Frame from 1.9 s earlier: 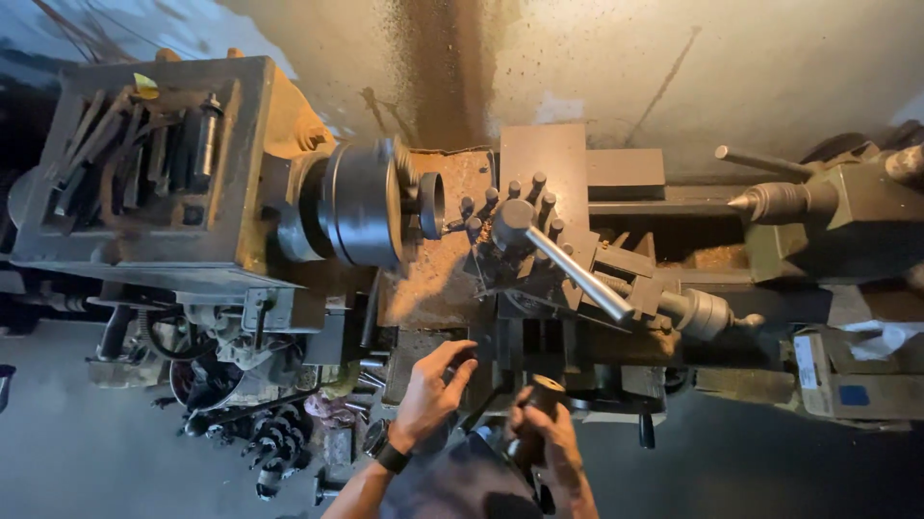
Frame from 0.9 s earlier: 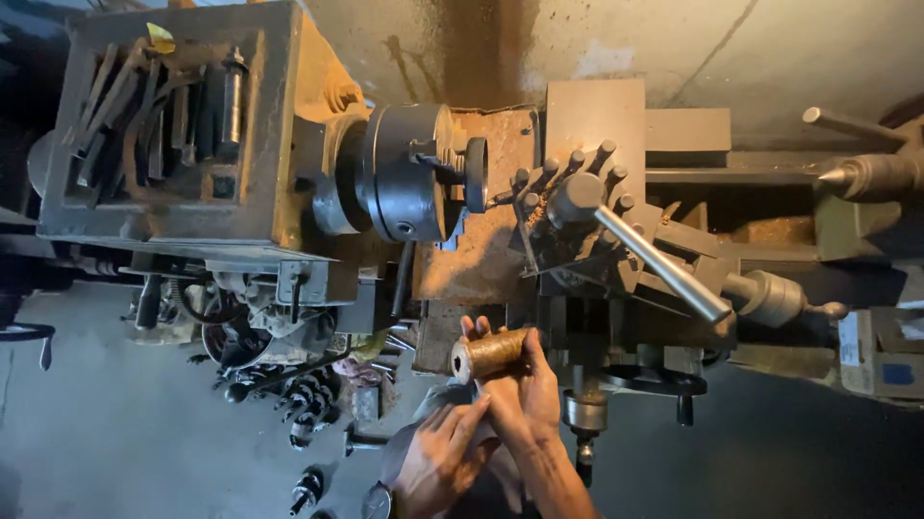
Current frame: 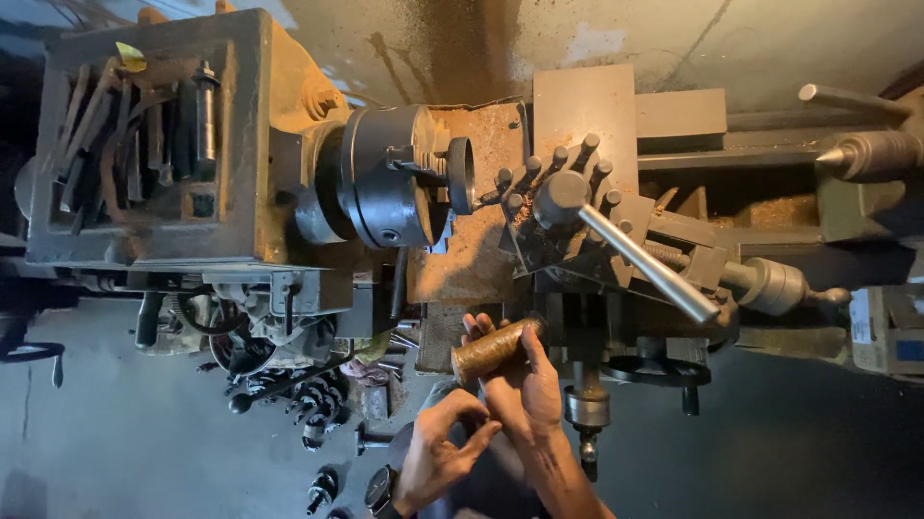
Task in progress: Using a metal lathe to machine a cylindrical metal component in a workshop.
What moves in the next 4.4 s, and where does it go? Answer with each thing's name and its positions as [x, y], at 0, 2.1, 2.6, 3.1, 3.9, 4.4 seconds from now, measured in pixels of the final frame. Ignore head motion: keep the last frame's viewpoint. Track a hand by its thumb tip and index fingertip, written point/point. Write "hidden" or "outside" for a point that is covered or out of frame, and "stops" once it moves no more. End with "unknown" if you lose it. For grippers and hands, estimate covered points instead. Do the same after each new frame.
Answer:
short hollow metal cylinder: [494, 349] hidden [422, 165] [309, 57] [403, 241] [661, 343]
round lathe chuck: [393, 176] [380, 102] [425, 176] [411, 167] [428, 170] [364, 154]
left hand: [496, 427]/[489, 412] [434, 197]/[406, 113] [420, 268]/[436, 253] [399, 221]/[430, 198] [407, 242]/[427, 229] [538, 342]/[553, 346]

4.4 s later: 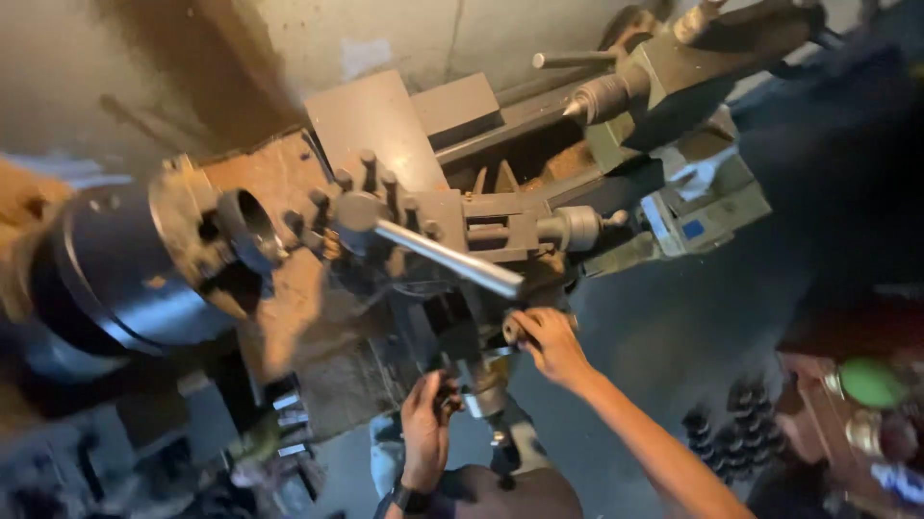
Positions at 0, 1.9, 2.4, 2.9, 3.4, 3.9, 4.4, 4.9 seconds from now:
cross-slide crank with silver dial: [495, 418] hidden hidden [496, 413] [493, 394] [493, 395] [495, 391] [478, 418]
black carriage handwheel: [536, 338] [536, 338] [536, 338] [529, 331] [524, 326] [521, 330] [520, 330] [510, 341]

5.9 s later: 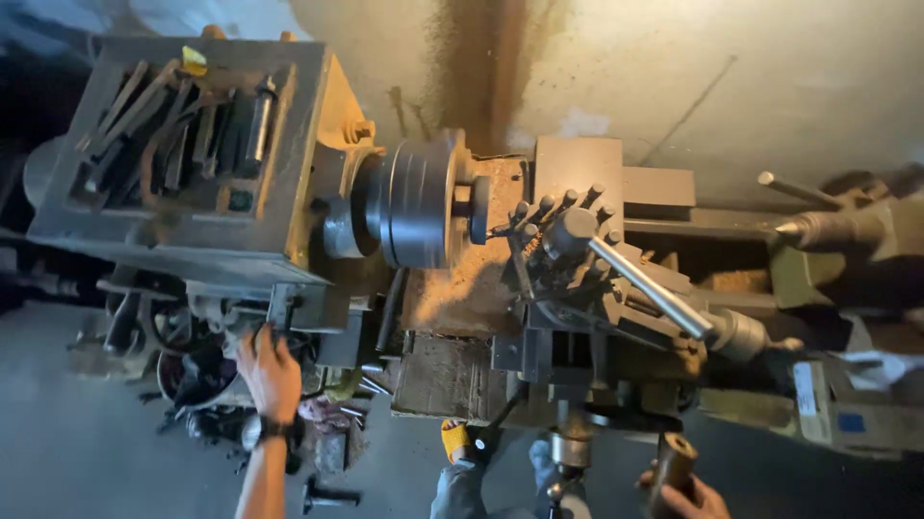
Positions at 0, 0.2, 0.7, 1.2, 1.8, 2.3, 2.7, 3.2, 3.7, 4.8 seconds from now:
short hollow metal cylinder: [670, 473] [597, 508] [522, 425] [513, 405] [485, 443] [477, 447] [508, 340] [419, 143] [408, 139] [642, 350]
round lathe chuck: [422, 202] [422, 202] [422, 202] [422, 202] [420, 208] [424, 203] [420, 234] [445, 222] [443, 223] [422, 193]
left hand: [285, 344]/[271, 326] [354, 394]/[349, 385] [452, 422]/[451, 404] [437, 346]/[439, 331] [451, 190]/[436, 153] [461, 255]/[441, 195] [399, 328]/[411, 325] [400, 248]/[428, 234] [409, 252]/[438, 237] [507, 386]/[518, 385]
right hand: [660, 479]/[657, 460] [577, 509]/[580, 495] [514, 423]/[508, 402] [488, 422]/[494, 386] [478, 454]/[471, 428] [459, 467]/[469, 433] [455, 373]/[466, 351] [396, 157]/[404, 142] [388, 151]/[398, 140] [639, 372]/[625, 340]

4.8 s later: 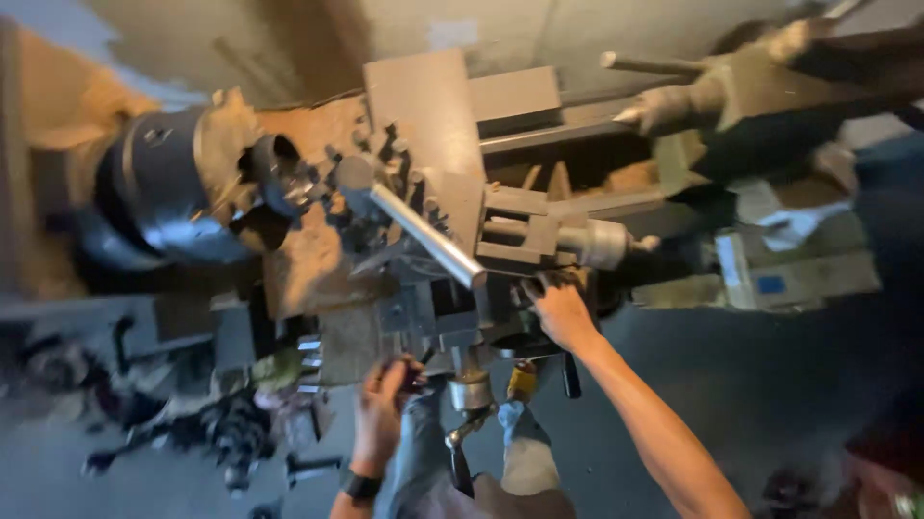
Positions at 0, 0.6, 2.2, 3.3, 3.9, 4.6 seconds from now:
cross-slide crank with silver dial: [469, 411] [460, 420] [487, 424] [492, 406] [491, 405] [483, 401]
black carriage handwheel: [531, 346] [531, 346] [550, 357] [554, 343] stops
left hand: [393, 369]/[408, 364] [169, 344]/[153, 351] [480, 441]/[467, 416] [490, 423]/[475, 428] stops
right hand: [544, 313]/[524, 284] [452, 468]/[442, 448] [518, 403]/[528, 408] [575, 339]/[585, 346] [581, 343]/[581, 345] [583, 329]/[585, 331]

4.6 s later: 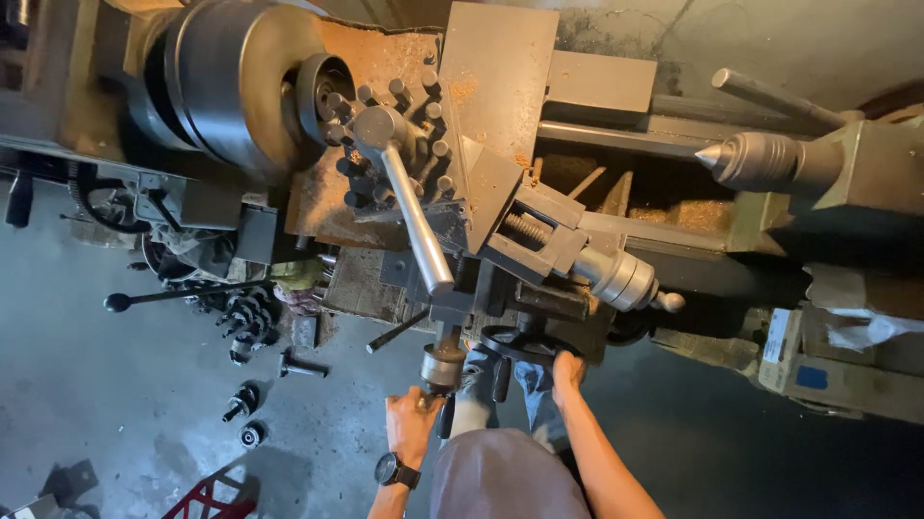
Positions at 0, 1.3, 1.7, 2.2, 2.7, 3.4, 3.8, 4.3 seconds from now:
cross-slide crank with silver dial: [439, 382] [419, 391] [420, 395] [417, 394] [417, 397] [405, 401] [428, 405] [401, 404]
black carriage handwheel: [531, 346] [531, 353] [532, 355] [528, 349] [510, 353] [510, 358] [523, 364] [511, 351]
left hand: [442, 401]/[426, 403] [450, 385]/[448, 384] [439, 372]/[442, 381] [440, 401]/[429, 387] [449, 396]/[435, 386] [417, 417]/[406, 407] [481, 431]/[461, 408] [424, 408]/[412, 396]
right hand: [574, 348]/[577, 349] [569, 349]/[563, 357] [569, 374]/[577, 385] [561, 359]/[584, 354] [516, 360]/[555, 374] [522, 364]/[554, 363] [549, 365]/[557, 355] [532, 350]/[558, 361]

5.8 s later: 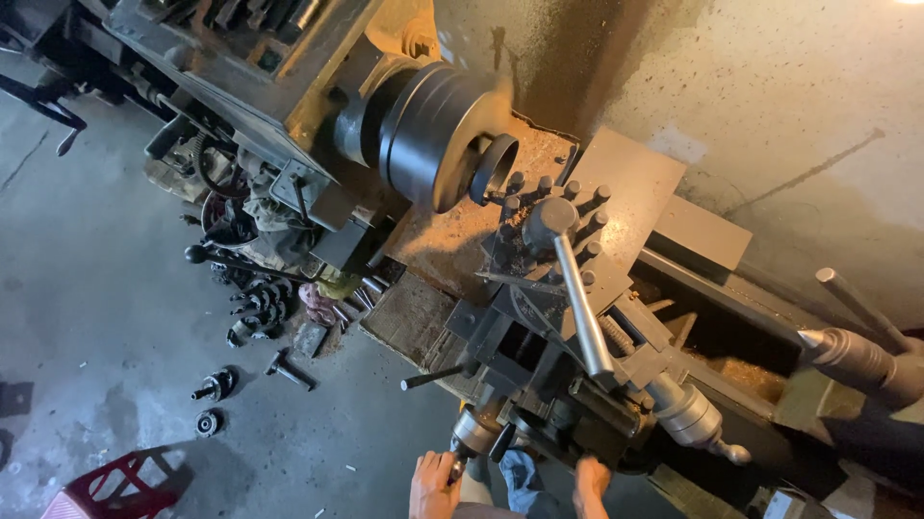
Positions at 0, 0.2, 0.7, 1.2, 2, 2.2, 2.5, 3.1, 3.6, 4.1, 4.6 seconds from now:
short hollow metal cylinder: hidden hidden hidden hidden [538, 510] [446, 493] [401, 405] [437, 350] [441, 333] [441, 328] [406, 337]
small bent switch lever: [300, 198] [300, 198] [300, 198] [300, 198] [286, 201] [280, 200] [280, 200] [280, 200] [280, 200] hidden hidden
left hand: [458, 475]/[454, 460] [460, 479]/[454, 461] [449, 466]/[455, 454] [400, 485]/[388, 464] [284, 223]/[280, 197] [312, 276]/[309, 252] [368, 353]/[377, 322] [411, 242]/[421, 233] [414, 155]/[423, 146] [443, 189]/[447, 115] [471, 137]/[477, 101]
right hand: [601, 417]/[605, 421] [601, 421]/[605, 423] [600, 451]/[606, 449] unknown

